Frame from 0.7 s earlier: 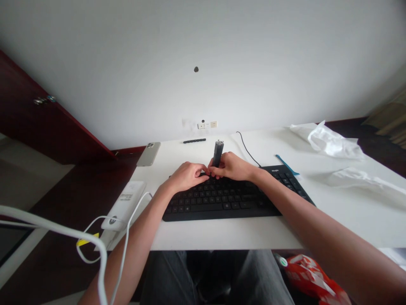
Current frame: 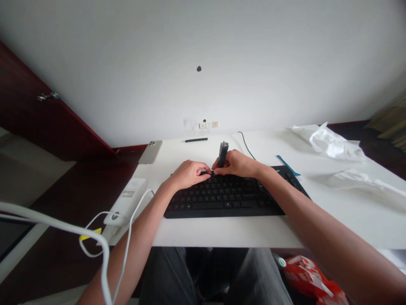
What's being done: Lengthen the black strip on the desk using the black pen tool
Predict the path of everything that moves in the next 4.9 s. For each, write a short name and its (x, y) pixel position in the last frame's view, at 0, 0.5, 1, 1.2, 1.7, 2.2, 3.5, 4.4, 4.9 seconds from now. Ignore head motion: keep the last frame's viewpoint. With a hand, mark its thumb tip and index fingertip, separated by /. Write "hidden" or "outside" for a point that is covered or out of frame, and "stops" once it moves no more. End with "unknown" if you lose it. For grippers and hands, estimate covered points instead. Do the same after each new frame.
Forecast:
black pen-shaped keycap puller: (223, 156) (223, 158) (222, 158) (223, 156) (226, 156) (224, 156) (199, 162) (213, 154) (223, 155)
right hand: (216, 172)/(213, 171) (217, 173)/(214, 171) (216, 173)/(212, 173) (216, 174)/(213, 173) (216, 174)/(214, 173) (216, 174)/(213, 172) (211, 172)/(209, 172) (211, 165)/(213, 170) (215, 168)/(216, 174)

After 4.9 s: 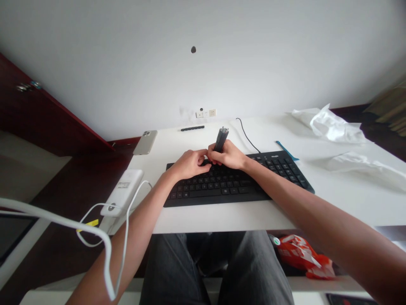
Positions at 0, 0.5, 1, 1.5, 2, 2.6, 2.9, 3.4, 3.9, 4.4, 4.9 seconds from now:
black pen-shaped keycap puller: (220, 141) (220, 140) (218, 145) (221, 141) (218, 139) (217, 139) (217, 139) (216, 142) (213, 142) (210, 145) (216, 138)
left hand: (209, 166)/(208, 165) (208, 160)/(209, 163) (209, 158)/(209, 163) (207, 156)/(208, 157) (206, 165)/(206, 164) (205, 165)/(207, 164) (206, 165)/(210, 165) (206, 166)/(209, 164) (206, 165)/(210, 163) (210, 167)/(210, 165) (210, 166)/(211, 165)

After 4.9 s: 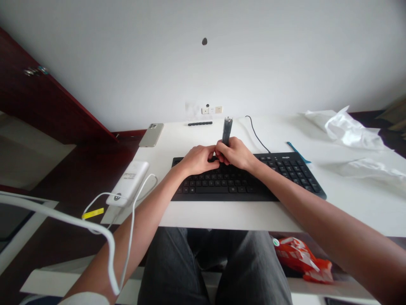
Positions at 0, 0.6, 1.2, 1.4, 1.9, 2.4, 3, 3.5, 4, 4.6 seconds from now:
black pen-shaped keycap puller: (226, 135) (222, 138) (234, 130) (231, 131) (242, 132) (240, 130) (190, 115) (170, 118) (172, 117) (174, 119)
left hand: (218, 163)/(219, 162) (223, 158)/(224, 155) (219, 156)/(219, 161) (219, 157)/(219, 161) (218, 146)/(223, 141) (228, 151)/(228, 145) (189, 123)/(191, 128) (171, 123)/(174, 127) (173, 125)/(175, 129) (175, 126)/(177, 129)
right hand: (217, 147)/(220, 158) (214, 146)/(224, 156) (221, 139)/(226, 154) (219, 140)/(226, 152) (226, 130)/(218, 137) (223, 130)/(211, 124) (213, 159)/(210, 155) (219, 152)/(216, 150) (230, 144)/(227, 141) (221, 126)/(219, 124)

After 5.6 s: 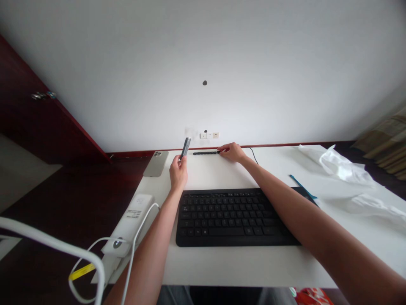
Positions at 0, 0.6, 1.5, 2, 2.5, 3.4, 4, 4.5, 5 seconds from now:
black pen-shaped keycap puller: (185, 150) (185, 150) (186, 150) (186, 151) (186, 151) (185, 150) (186, 151) (189, 150) (202, 154)
left hand: (185, 157)/(186, 159) (186, 157)/(187, 159) (187, 157)/(187, 160) (186, 157)/(187, 160) (186, 157)/(187, 159) (186, 157)/(187, 159) (186, 157)/(187, 161) (188, 158)/(189, 164) (201, 163)/(198, 162)
right hand: (222, 153)/(219, 151) (221, 154)/(218, 151) (220, 154)/(218, 151) (220, 154)/(218, 151) (220, 154)/(217, 151) (220, 154)/(217, 150) (221, 146)/(220, 146) (235, 138)/(233, 136) (231, 175)/(226, 168)

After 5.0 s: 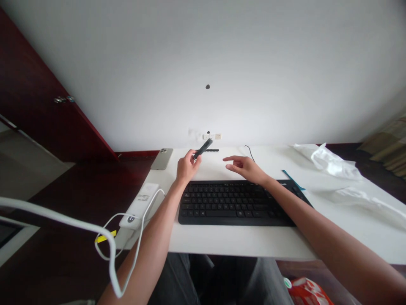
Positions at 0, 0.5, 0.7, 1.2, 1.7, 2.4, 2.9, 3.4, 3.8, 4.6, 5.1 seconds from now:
black pen-shaped keycap puller: (202, 149) (232, 161) (235, 157) (236, 158) (239, 158) (243, 156) (238, 162) (237, 162) (237, 162) (240, 163) (234, 163)
left hand: (201, 156)/(199, 156) (224, 171)/(223, 165) (222, 167)/(219, 169) (221, 165)/(215, 174) (222, 165)/(216, 175) (228, 181)/(227, 179) (227, 184)/(227, 184) (226, 184)/(228, 182) (230, 184)/(230, 182) (228, 182)/(226, 179) (227, 185)/(227, 182)
right hand: (227, 166)/(223, 161) (231, 159)/(227, 163) (234, 155)/(231, 159) (235, 154)/(232, 158) (233, 158)/(227, 161) (235, 157)/(236, 165) (231, 165)/(235, 173) (228, 167)/(235, 175) (229, 168)/(239, 176) (228, 177)/(231, 182) (230, 178)/(229, 180)

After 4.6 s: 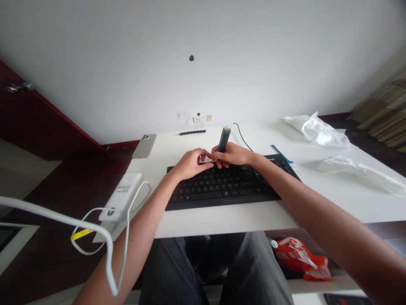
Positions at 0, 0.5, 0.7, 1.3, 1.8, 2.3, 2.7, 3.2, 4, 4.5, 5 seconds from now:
black pen-shaped keycap puller: (223, 142) (218, 143) (220, 142) (213, 143) (213, 143) (222, 134) (229, 132) (228, 133) (216, 138) (173, 130) (173, 133)
small black keycap: hidden hidden hidden hidden hidden hidden hidden hidden hidden (210, 168) (221, 149)
left hand: (213, 164)/(211, 161) (212, 167)/(212, 164) (212, 167)/(211, 166) (213, 167)/(210, 164) (213, 167)/(212, 166) (212, 165)/(211, 166) (214, 168)/(215, 166) (207, 149)/(206, 145) (205, 148)/(209, 146) (170, 139)/(174, 142) (165, 142)/(171, 145)
right hand: (212, 158)/(215, 163) (213, 160)/(213, 162) (215, 159)/(224, 163) (209, 157)/(221, 161) (211, 156)/(221, 160) (214, 149)/(220, 157) (215, 141)/(220, 151) (212, 141)/(208, 139) (205, 159)/(201, 147) (209, 167)/(211, 166) (222, 148)/(222, 149)

